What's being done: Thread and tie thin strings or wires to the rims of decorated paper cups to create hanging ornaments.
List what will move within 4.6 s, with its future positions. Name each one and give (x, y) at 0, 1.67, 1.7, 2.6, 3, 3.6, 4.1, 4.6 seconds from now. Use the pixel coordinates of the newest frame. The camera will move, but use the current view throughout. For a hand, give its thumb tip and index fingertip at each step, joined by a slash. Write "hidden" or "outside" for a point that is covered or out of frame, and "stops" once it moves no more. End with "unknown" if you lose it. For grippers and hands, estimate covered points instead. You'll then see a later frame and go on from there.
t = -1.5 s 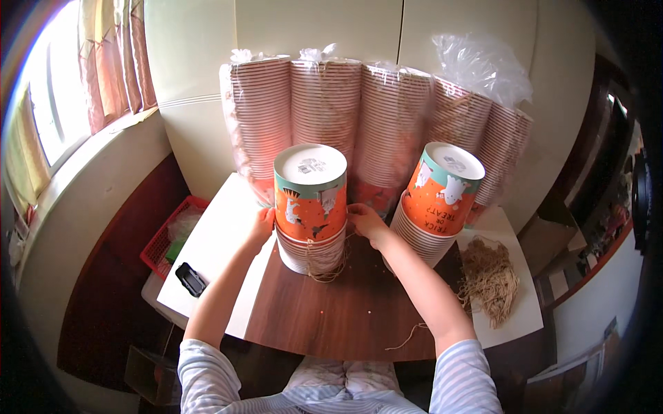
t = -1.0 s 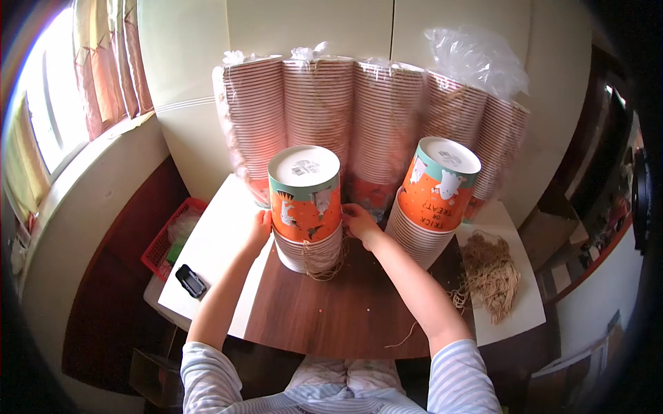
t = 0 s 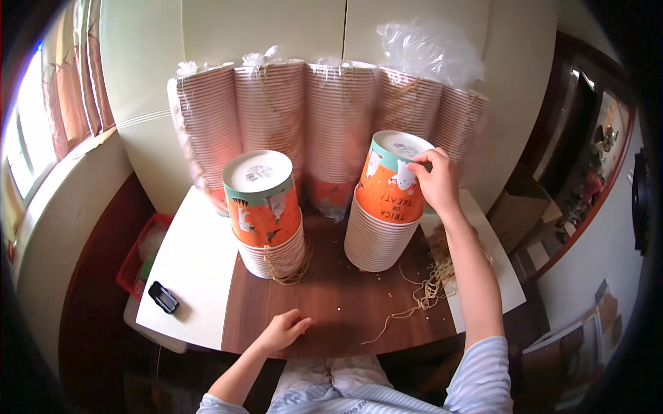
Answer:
orange Halloween paper cup: (394, 177) (320, 300) (318, 298) (344, 289) (350, 287) (355, 285) (355, 285) (349, 282)
piece of thin twine: (387, 321) (387, 321) (387, 321) (327, 323) (318, 329) (319, 333) (326, 323) (318, 315)
left hand: (309, 320)/(304, 324) (280, 307)/(281, 308) (279, 307)/(280, 309) (311, 325)/(305, 314) (307, 332)/(314, 335) (315, 340)/(315, 341) (316, 333)/(314, 324) (310, 319)/(306, 319)
right hand: (410, 165)/(419, 161) (371, 287)/(368, 281) (369, 297)/(368, 290) (331, 330)/(332, 326) (326, 332)/(325, 327) (325, 340)/(325, 334) (332, 331)/(332, 326) (323, 313)/(325, 309)

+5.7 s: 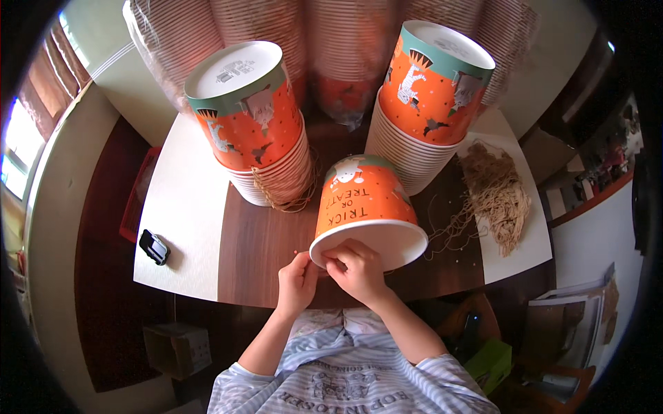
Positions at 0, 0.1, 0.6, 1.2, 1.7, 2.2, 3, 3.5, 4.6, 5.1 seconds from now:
orange Halloween paper cup: (365, 211) (366, 211) (334, 215) (323, 218) stops
piece of thin twine: (320, 265) (323, 265) (329, 267) (339, 265) (330, 280) (325, 274) (323, 251) (310, 256) (304, 255) (303, 256)
left hand: (314, 260)/(318, 252) (316, 262)/(319, 258) (304, 269)/(312, 271) (245, 274)/(249, 278) (246, 258)/(250, 267) (277, 266)/(284, 260) (312, 265)/(313, 260) (301, 257)/(302, 254) (298, 285)/(290, 278) (295, 277)/(293, 272)
right hand: (329, 257)/(330, 253) (331, 260)/(331, 257) (352, 267)/(354, 260) (427, 227)/(424, 219) (435, 230)/(436, 212) (348, 289)/(350, 275) (351, 253)/(339, 252) (331, 276)/(337, 272) (313, 265)/(318, 259) (319, 266)/(318, 260)

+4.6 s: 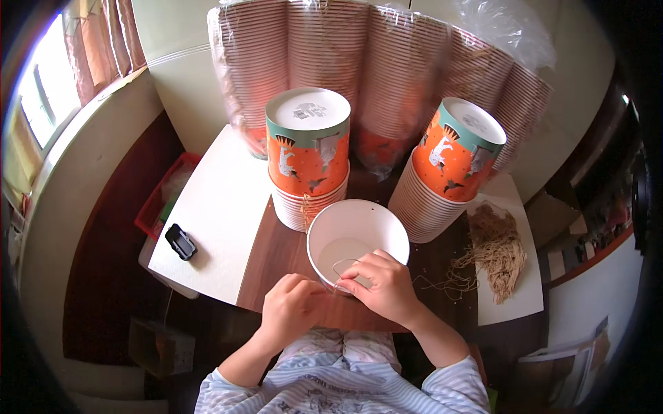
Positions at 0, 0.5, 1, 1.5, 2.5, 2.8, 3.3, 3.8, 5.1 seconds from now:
piece of thin twine: (340, 271) (339, 272) (340, 272) (341, 271) (341, 285) (344, 287) (348, 294) (342, 300) (340, 297)
left hand: (325, 298)/(320, 290) (322, 292)/(323, 286) (330, 288)/(331, 281) (331, 289)/(330, 278) (331, 288)/(334, 269) (336, 297)/(340, 286) (336, 298)/(334, 293) (331, 317)/(332, 309) (332, 312)/(332, 303)
right hand: (343, 282)/(349, 277) (347, 283)/(349, 278) (346, 284)/(347, 279) (346, 284)/(346, 278) (346, 293)/(348, 286) (350, 288)/(354, 282) (354, 304)/(355, 298) (349, 310)/(351, 307) (345, 310)/(343, 306)

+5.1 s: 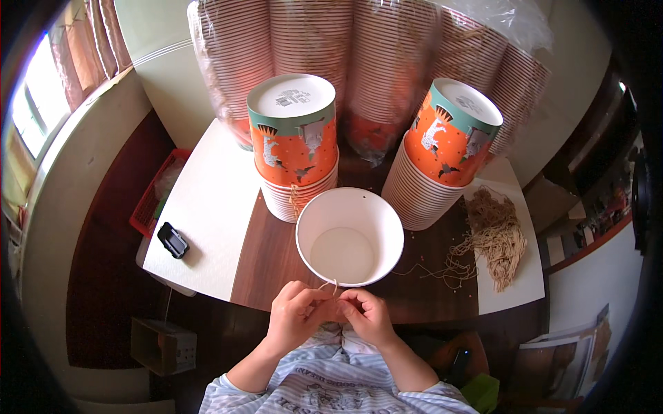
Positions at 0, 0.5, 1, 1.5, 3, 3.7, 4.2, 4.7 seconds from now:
orange Halloween paper cup: (349, 237) (349, 237) (349, 237) (349, 237) (350, 233) (357, 230) (373, 256) (379, 257)
piece of thin twine: (334, 290) (333, 289) (332, 294) (333, 306) (337, 314) (341, 313) (401, 324) (385, 310)
left hand: (326, 305)/(326, 296) (324, 302)/(326, 296) (314, 305)/(317, 299) (333, 324)/(331, 320) (335, 285)/(333, 287) (303, 257)/(310, 240) (375, 335)/(389, 322) (368, 307)/(373, 294)
right hand: (340, 303)/(337, 298) (336, 309)/(332, 308) (337, 320)/(334, 317) (333, 334)/(338, 331) (334, 349)/(333, 347) (347, 363)/(355, 358) (413, 363)/(396, 382) (455, 248)/(441, 281)

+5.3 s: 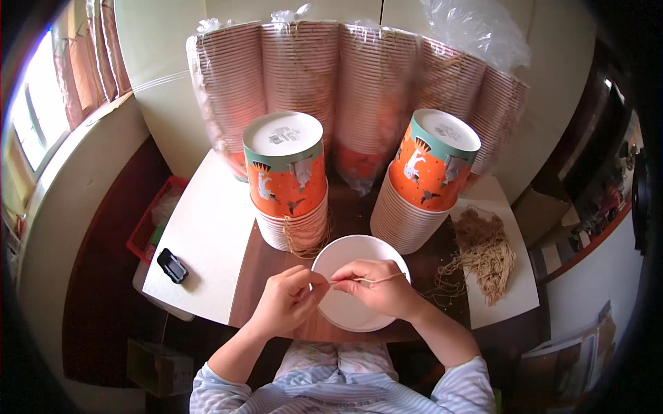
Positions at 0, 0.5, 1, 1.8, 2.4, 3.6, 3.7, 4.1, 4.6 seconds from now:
orange Halloween paper cup: (360, 283) (359, 283) (360, 283) (361, 283) (360, 261) stops
piece of thin twine: (360, 279) (352, 257) (351, 255) (350, 254) (353, 272) (343, 272) (342, 273) (338, 280) (331, 276)
left hand: (323, 290)/(322, 285) (311, 263)/(313, 263) (311, 259)/(318, 255) (314, 265)/(320, 256) (302, 307)/(309, 304) (335, 280)/(333, 274) (333, 279)/(331, 273) (328, 276)/(326, 277) (320, 287)/(314, 275)
right hand: (336, 288)/(334, 274) (328, 262)/(326, 257) (332, 263)/(332, 259) (331, 260)/(331, 258) (343, 290)/(326, 264) (346, 279)/(340, 272) (347, 278)/(346, 273) (348, 288)/(352, 287) (329, 293)/(326, 271)

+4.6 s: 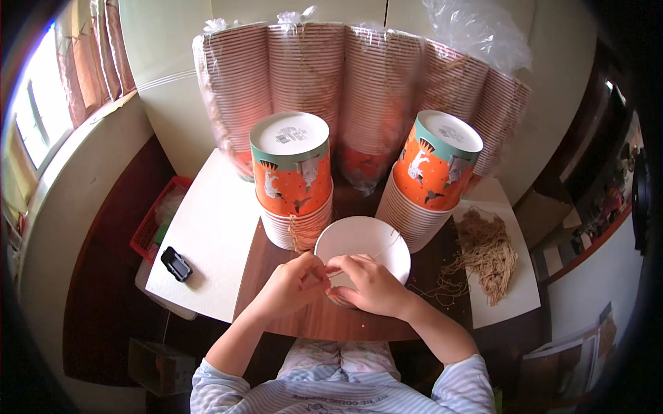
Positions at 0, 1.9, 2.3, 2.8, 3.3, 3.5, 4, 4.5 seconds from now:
left hand: (324, 285)/(318, 274) (320, 287)/(322, 280) (325, 287)/(324, 280) (323, 287)/(320, 276) (322, 293)/(322, 279) (326, 290)/(325, 279) (321, 287)/(322, 280) (329, 286)/(328, 285)
right hand: (333, 291)/(330, 269) (335, 281)/(337, 267) (335, 281)/(337, 268) (337, 289)/(336, 279) (338, 281)/(338, 277) stops

